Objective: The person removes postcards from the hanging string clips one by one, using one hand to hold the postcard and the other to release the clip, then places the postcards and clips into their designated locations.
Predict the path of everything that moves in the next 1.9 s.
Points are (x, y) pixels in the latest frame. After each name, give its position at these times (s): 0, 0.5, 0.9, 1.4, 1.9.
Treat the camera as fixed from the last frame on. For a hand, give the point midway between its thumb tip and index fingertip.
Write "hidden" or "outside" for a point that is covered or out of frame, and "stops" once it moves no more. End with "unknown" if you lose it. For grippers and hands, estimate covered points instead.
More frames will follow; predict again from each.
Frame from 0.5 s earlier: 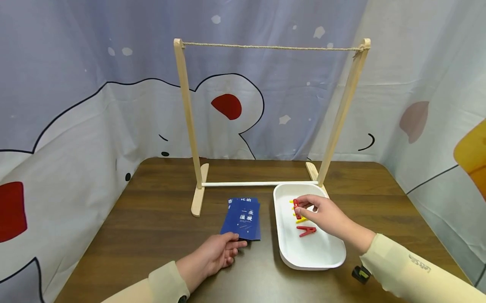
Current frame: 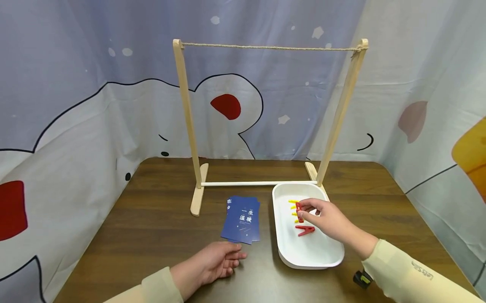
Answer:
red clothespin: (299, 212) (303, 222) (305, 234) (306, 243) (308, 246)
left hand: (239, 245) (238, 240) (241, 233) stops
right hand: (293, 210) (295, 224) (298, 237) (299, 245) (303, 249)

